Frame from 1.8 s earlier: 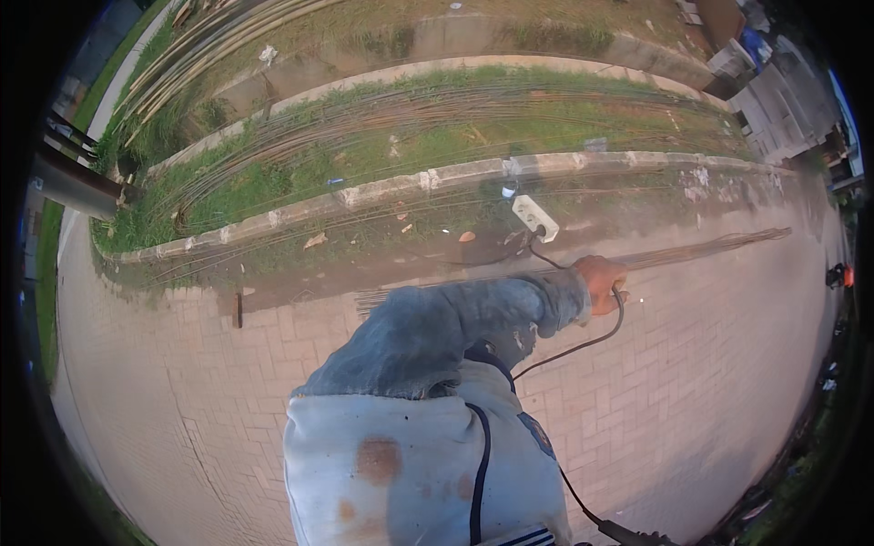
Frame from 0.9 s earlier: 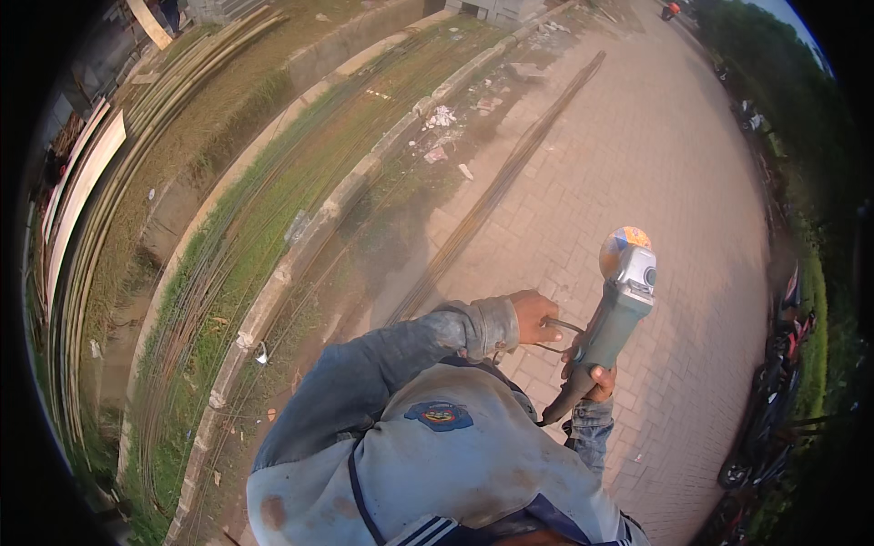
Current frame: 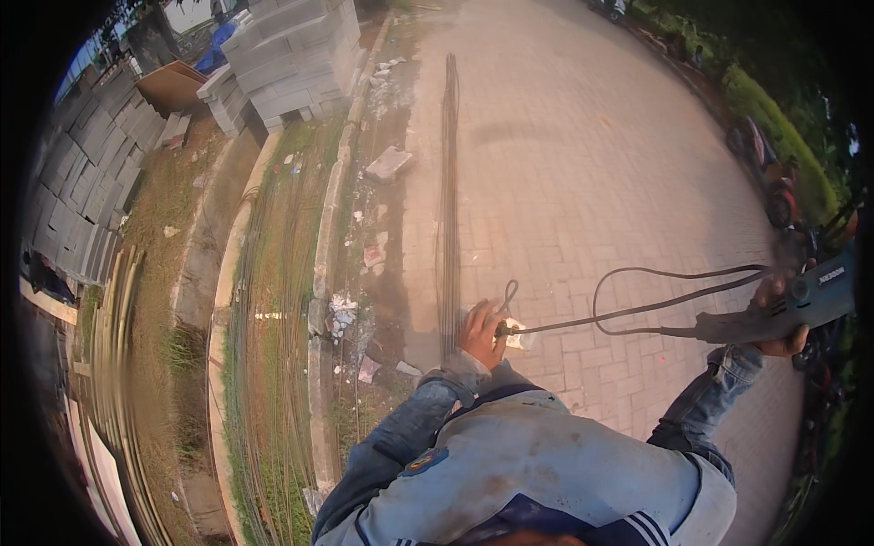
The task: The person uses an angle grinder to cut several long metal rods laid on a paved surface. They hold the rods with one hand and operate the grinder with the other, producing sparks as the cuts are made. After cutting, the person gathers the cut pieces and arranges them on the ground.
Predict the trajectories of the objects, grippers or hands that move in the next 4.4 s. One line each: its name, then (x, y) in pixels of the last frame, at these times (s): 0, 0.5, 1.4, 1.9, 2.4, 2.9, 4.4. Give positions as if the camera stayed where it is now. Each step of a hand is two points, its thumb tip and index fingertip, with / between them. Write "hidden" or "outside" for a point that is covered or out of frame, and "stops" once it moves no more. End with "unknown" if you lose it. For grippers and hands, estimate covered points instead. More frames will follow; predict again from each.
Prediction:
teal angle grinder: (813, 296) outside (500, 16) (455, 63) (426, 80) (423, 50) hidden
white power strip with black cord: (513, 334) (502, 245) (456, 122) (433, 137) (452, 142) (444, 119) (393, 119)
left hand: (504, 338)/(506, 319) (406, 245)/(399, 241) (329, 48)/(330, 55) (354, 98)/(353, 103) (339, 91)/(340, 95) (369, 45)/(368, 50) (426, 36)/(427, 39)
right hand: (802, 336)/(807, 261) (607, 8)/outside (490, 20)/(493, 26) (448, 63)/(452, 72) (420, 80)/(422, 87) (417, 48)/(418, 55) unknown

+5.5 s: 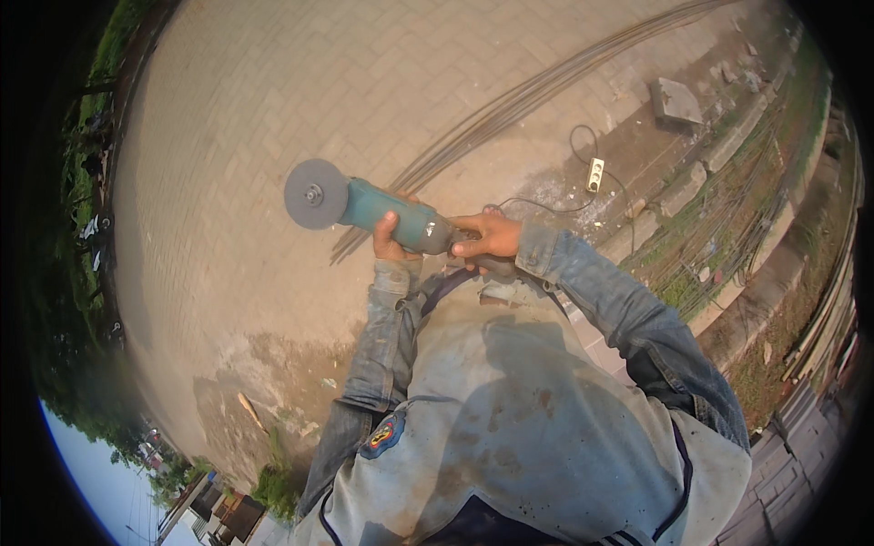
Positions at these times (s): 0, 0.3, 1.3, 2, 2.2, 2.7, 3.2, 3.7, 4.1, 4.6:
teal angle grinder: (376, 209) (365, 224) (500, 158) (498, 162) (499, 160) stops
bundle of long metal rods: (492, 120) (492, 120) (492, 120) (453, 151) (448, 156) stops
left hand: (392, 214)/(398, 193) (382, 218)/(385, 207) (414, 293)/(412, 289) (391, 203)/(378, 198) stops
right hand: (450, 249)/(438, 233) (446, 246)/(450, 224) (515, 179)/(522, 152) (500, 181)/(510, 166) (503, 180)/(512, 163) (502, 171)/(507, 152) stops

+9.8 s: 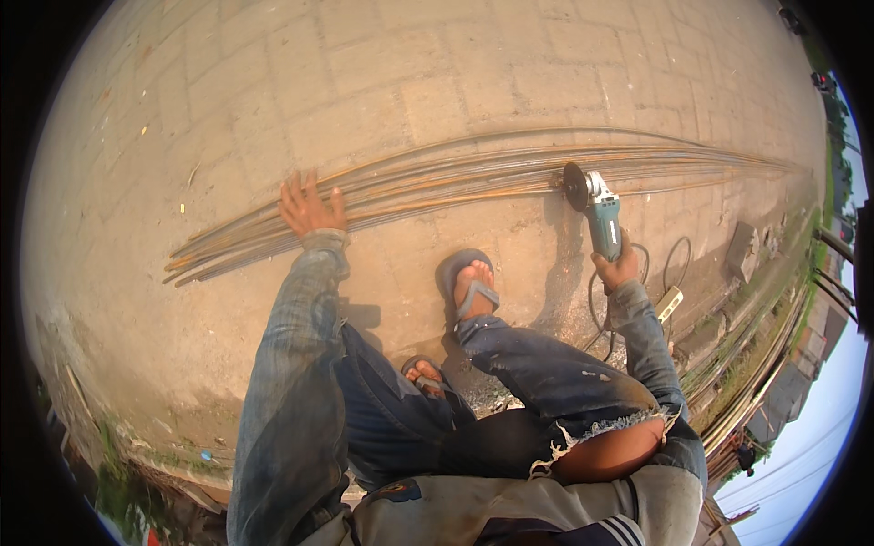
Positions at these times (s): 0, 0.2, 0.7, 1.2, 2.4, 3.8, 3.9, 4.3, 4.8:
bundle of long metal rods: (464, 173) (465, 173) (462, 171) (457, 176) (421, 185) (443, 184) (443, 184) (442, 184) hidden
left hand: (334, 191)/(312, 172) (340, 190)/(311, 169) (347, 227)/(306, 200) (317, 182)/(285, 175) stops
right hand: (596, 257)/(619, 227) (598, 256)/(620, 226) (599, 252)/(619, 223) (598, 253)/(619, 223) (611, 243)/(622, 219) (600, 253)/(617, 224) stops

